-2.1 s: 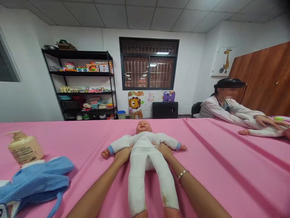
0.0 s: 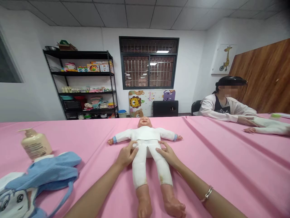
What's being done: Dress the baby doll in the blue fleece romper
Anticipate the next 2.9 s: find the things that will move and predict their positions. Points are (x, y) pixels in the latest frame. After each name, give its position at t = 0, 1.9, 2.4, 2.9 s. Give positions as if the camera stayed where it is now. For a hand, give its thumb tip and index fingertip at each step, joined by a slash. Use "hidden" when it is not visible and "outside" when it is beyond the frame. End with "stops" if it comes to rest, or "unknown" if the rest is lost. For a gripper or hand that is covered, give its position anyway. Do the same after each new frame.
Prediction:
blue fleece romper: (42, 180) hidden hidden (80, 202)

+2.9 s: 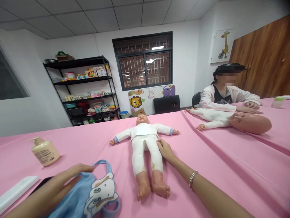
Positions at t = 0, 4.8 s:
blue fleece romper: (84, 197) (139, 179)
left hand: (81, 176)/(92, 167) (120, 182)/(130, 181)
right hand: (157, 142)/(156, 144) (141, 167)/(136, 151)

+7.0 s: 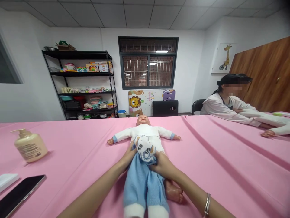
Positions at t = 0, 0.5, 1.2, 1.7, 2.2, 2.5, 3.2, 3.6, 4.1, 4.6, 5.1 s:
baby doll in white outfit: (146, 136) (146, 136) (146, 136) (146, 136) (146, 136) (145, 142) (145, 141) (145, 141) (146, 138) (145, 140) (148, 139)
blue fleece romper: (144, 177) (145, 171) (145, 171) (147, 164) (150, 180) (151, 181) (158, 191) (155, 181) (149, 164) (152, 166) (150, 158)
left hand: (142, 146)/(142, 139) (137, 141)/(139, 145) (141, 156)/(147, 149) (136, 145)/(133, 138) (147, 167)/(149, 167) (152, 165)/(155, 161) (166, 172)/(166, 172) (154, 155)/(155, 152) (150, 143)/(152, 143) (152, 146)/(154, 145) (138, 138)/(134, 130)
right hand: (151, 165)/(146, 155) (154, 153)/(153, 152) (150, 157)/(150, 155) (157, 148)/(153, 147) (158, 153)/(163, 144) (158, 152)/(157, 151) (158, 148)/(157, 138) (158, 146)/(149, 148) (159, 167)/(152, 148) (155, 155)/(153, 153) (164, 149)/(161, 146)

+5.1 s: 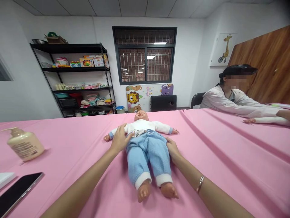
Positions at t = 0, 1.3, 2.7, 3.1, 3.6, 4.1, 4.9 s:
baby doll in white outfit: (144, 133) (141, 137) (144, 147) (146, 148) (145, 149) (147, 150) (142, 154)
blue fleece romper: (148, 151) (143, 156) (147, 166) (149, 167) (145, 168) (151, 167) (144, 173)
left hand: (135, 133)/(131, 125) (127, 141)/(131, 144) (127, 152)/(129, 151) (121, 146)/(121, 140) unknown
right hand: (162, 143)/(158, 140) (159, 141)/(153, 140) (161, 139)/(157, 138) (164, 138)/(164, 134) (112, 157)/(110, 155) (111, 142)/(108, 135) (117, 127)/(119, 126)

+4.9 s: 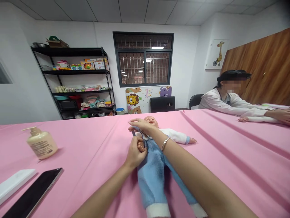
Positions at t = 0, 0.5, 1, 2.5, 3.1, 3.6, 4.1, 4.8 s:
left hand: (146, 147)/(143, 141) (117, 136)/(112, 136) (118, 140)/(119, 134) (138, 133)/(143, 130) (132, 134)/(133, 135) (134, 132)/(134, 131) (136, 132)/(136, 136) (134, 132)/(134, 135)
right hand: (129, 124)/(130, 123) (145, 124)/(147, 121) (168, 138)/(167, 140) (165, 140)/(165, 142) (165, 140)/(164, 143) (166, 138)/(164, 140) (164, 139)/(161, 139) (170, 136)/(171, 139)

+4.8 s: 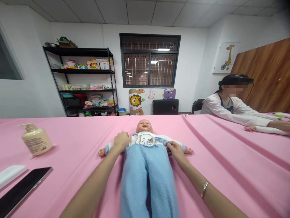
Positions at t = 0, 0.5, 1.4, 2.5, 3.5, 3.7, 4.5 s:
blue fleece romper: (147, 168) (149, 174) (150, 177) (150, 175) (149, 170) (148, 167) (147, 162)
left hand: (129, 135)/(128, 139) (169, 156)/(169, 155) (159, 141)/(163, 139) (164, 153)/(169, 147) (136, 140)/(135, 142) (131, 143)/(129, 147) (129, 145)/(128, 146)
right hand: (165, 143)/(166, 145) (166, 146)/(167, 145) (179, 136)/(179, 136) (164, 136)/(163, 137) (165, 142)/(165, 140) (163, 146)/(159, 143) (165, 147)/(168, 148)

